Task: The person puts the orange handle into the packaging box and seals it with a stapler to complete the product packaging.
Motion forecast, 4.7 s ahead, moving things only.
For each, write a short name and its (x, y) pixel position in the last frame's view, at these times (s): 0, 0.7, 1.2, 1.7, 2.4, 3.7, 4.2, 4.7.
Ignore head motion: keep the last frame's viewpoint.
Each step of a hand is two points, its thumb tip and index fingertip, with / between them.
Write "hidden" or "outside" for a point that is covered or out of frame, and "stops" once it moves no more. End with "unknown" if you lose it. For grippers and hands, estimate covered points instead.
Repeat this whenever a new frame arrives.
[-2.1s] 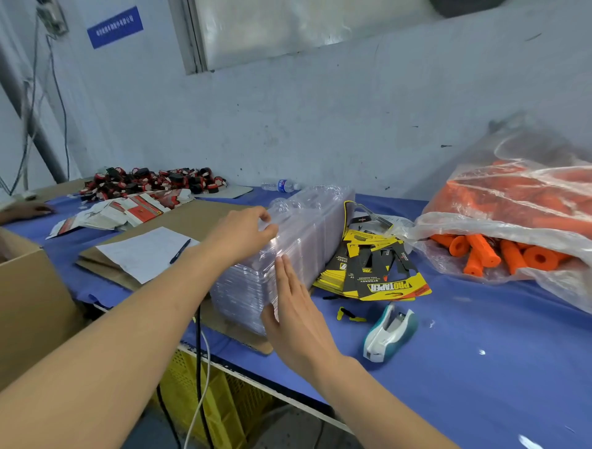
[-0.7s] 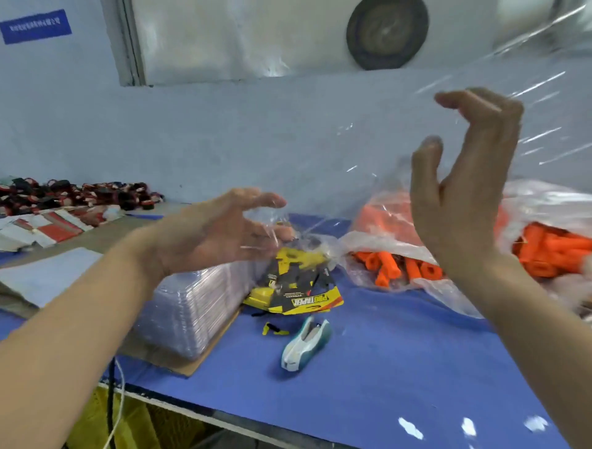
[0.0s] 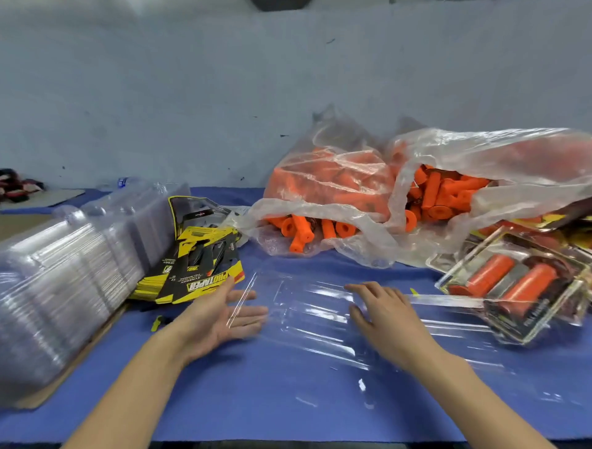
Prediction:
clear plastic clamshell: (407, 333) (383, 333) (370, 320) (377, 323) stops
black and yellow insert card: (204, 267) (204, 267) (201, 260) (205, 251) (195, 265) hidden hidden (212, 223)
black and yellow insert card: hidden hidden hidden hidden (189, 285) (177, 246) (181, 272) (193, 271)
left hand: (239, 279)/(257, 299) (225, 289)/(222, 273) (211, 293)/(210, 293) (228, 276)/(209, 287) (188, 239)/(184, 262) unknown
right hand: (351, 302)/(344, 284) (341, 295)/(337, 276) (323, 290)/(313, 273) (312, 277)/(303, 256) (221, 276)/(216, 262) (228, 259)/(228, 258) (222, 267)/(207, 248) (292, 227)/(278, 232)

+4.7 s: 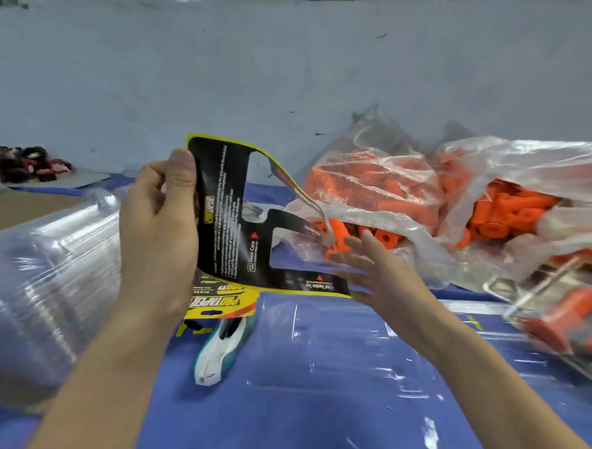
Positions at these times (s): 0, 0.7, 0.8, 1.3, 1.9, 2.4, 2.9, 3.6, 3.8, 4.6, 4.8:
black and yellow insert card: (264, 222) (373, 300) (377, 282) (377, 274) (363, 286) (311, 325) (283, 315) (338, 346) (337, 346) (342, 350) (346, 347)
left hand: (174, 140)/(195, 173) (297, 274)/(297, 257) (301, 271)/(303, 256) (278, 285)/(284, 280) (276, 262)/(280, 264) (256, 283)/(254, 288) (227, 274)/(232, 268) (276, 301)/(272, 308) (274, 300)/(272, 305) (293, 321)/(272, 310) (292, 332)/(271, 315)
right hand: (354, 235)/(334, 239) (435, 278)/(422, 286) (444, 274)/(434, 275) (436, 299)/(447, 290) (457, 275)/(442, 268) (419, 301)/(410, 286) (387, 310)/(390, 294) (406, 299)/(395, 298) stops

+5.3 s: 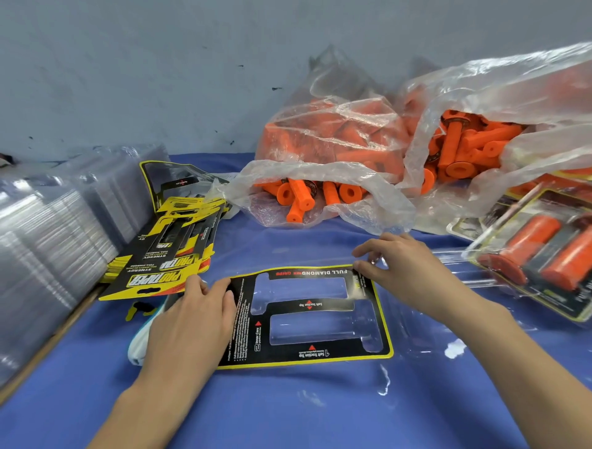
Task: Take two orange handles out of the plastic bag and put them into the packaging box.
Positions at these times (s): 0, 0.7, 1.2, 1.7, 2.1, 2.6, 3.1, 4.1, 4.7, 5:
orange handle grip: (302, 194) (302, 194) (302, 194) (302, 194) (302, 194) (302, 194) (302, 194) (302, 194) (281, 173) (266, 181)
left hand: (227, 295)/(226, 284) (187, 339)/(213, 343) (180, 354)/(206, 367) (260, 332)/(276, 334) (368, 368)/(382, 346) (368, 365)/(376, 349) (365, 344)/(366, 328) (295, 210)/(303, 200) (287, 181)/(285, 177) (234, 174)/(244, 182)
right hand: (353, 259)/(350, 251) (356, 260)/(351, 255) (357, 259)/(352, 258) (361, 251)/(354, 250) (361, 253)/(354, 251) (359, 254)/(352, 250) (373, 241)/(357, 238) (375, 222)/(362, 217) (391, 214)/(376, 207) (364, 211)/(354, 199)

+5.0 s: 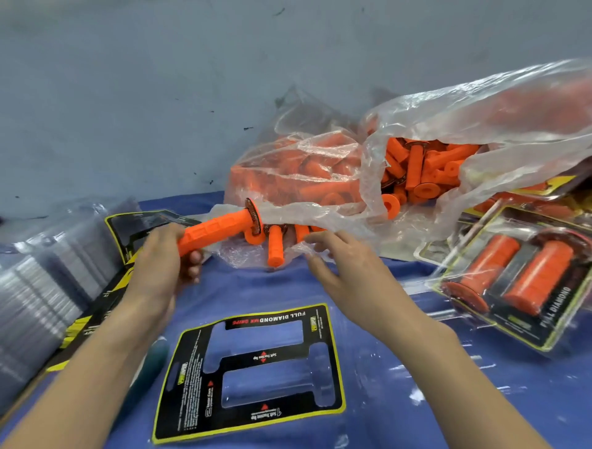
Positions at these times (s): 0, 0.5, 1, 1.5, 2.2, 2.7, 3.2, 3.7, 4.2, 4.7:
orange handle grip: (218, 229) (207, 285) (228, 245) (230, 241) (227, 281) (239, 268) (233, 279) (244, 314) (254, 330) (257, 334)
left hand: (181, 228)/(192, 235) (173, 269)/(183, 280) (161, 258)/(182, 247) (212, 284)/(208, 272) (163, 282)/(180, 281) (175, 274)/(192, 276) (176, 284)/(183, 299) (195, 310)/(193, 333) (207, 325)/(202, 350) (208, 328)/(203, 354)
right hand: (309, 254)/(302, 240) (236, 278)/(228, 282) (242, 256)/(246, 255) (222, 288)/(225, 281) (250, 290)/(244, 255) (269, 291)/(263, 258) (261, 301)/(258, 264) (305, 289)/(306, 264) (304, 300)/(301, 284) (300, 301)/(298, 290)

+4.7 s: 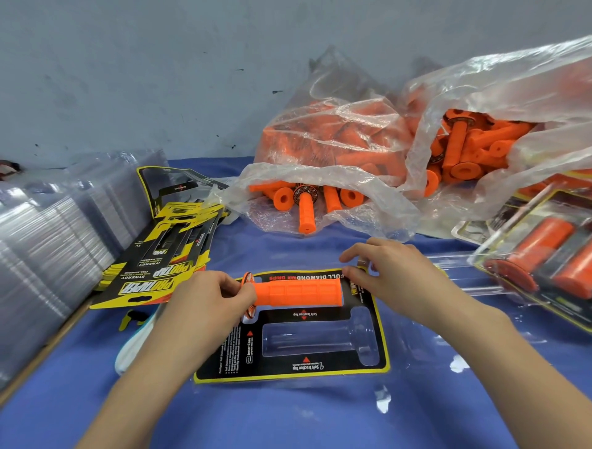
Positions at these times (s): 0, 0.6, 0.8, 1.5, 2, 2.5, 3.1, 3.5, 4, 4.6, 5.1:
clear plastic clamshell: (396, 319) (396, 319) (396, 319) (396, 319) (406, 320) (437, 311) (415, 311) (395, 322) stops
orange handle grip: (430, 182) (430, 182) (430, 182) (430, 182) (430, 182) (454, 171) (455, 174) (454, 172) (321, 239) (299, 232) (326, 238)
left hand: (251, 282)/(247, 305) (253, 285)/(249, 305) (257, 285)/(251, 302) (253, 273)/(246, 312) (308, 236)/(306, 259) (443, 174)/(450, 165) (425, 178)/(436, 170) (435, 179)/(432, 176) (321, 239)/(322, 228) (307, 250)/(309, 242) (318, 264)/(321, 225)
right hand: (342, 265)/(338, 255) (343, 265)/(338, 255) (345, 266)/(338, 256) (350, 259)/(344, 256) (366, 241)/(357, 240) (459, 204)/(454, 221) (467, 215)/(455, 218) (463, 181)/(477, 179) (328, 237)/(327, 225) (312, 252)/(314, 237) (359, 238)/(340, 224)

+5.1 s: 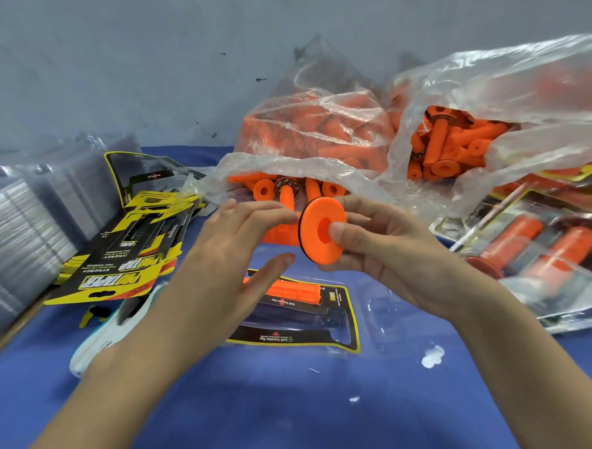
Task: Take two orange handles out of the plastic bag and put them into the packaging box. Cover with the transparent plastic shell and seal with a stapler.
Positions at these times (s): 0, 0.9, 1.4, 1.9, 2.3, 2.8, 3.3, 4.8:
clear plastic clamshell: (370, 317) (370, 315) (368, 316) (368, 314) (368, 320) (375, 319) (371, 325) (269, 324)
orange handle grip: (301, 231) (305, 309) (303, 322) (292, 334) (292, 334) (292, 334) (292, 334) (304, 340)
left hand: (292, 258)/(296, 217) (311, 313)/(327, 289) (315, 324)/(330, 299) (279, 269)/(284, 261) (173, 283)/(181, 279) (181, 290)/(185, 297) (172, 294)/(172, 315) (175, 276)/(186, 322)
right hand: (334, 232)/(316, 217) (346, 270)/(344, 250) (345, 267)/(341, 251) (346, 263)/(339, 248) (351, 266)/(344, 253) (370, 267)/(353, 251) (421, 371)/(425, 375) (351, 375)/(321, 362)

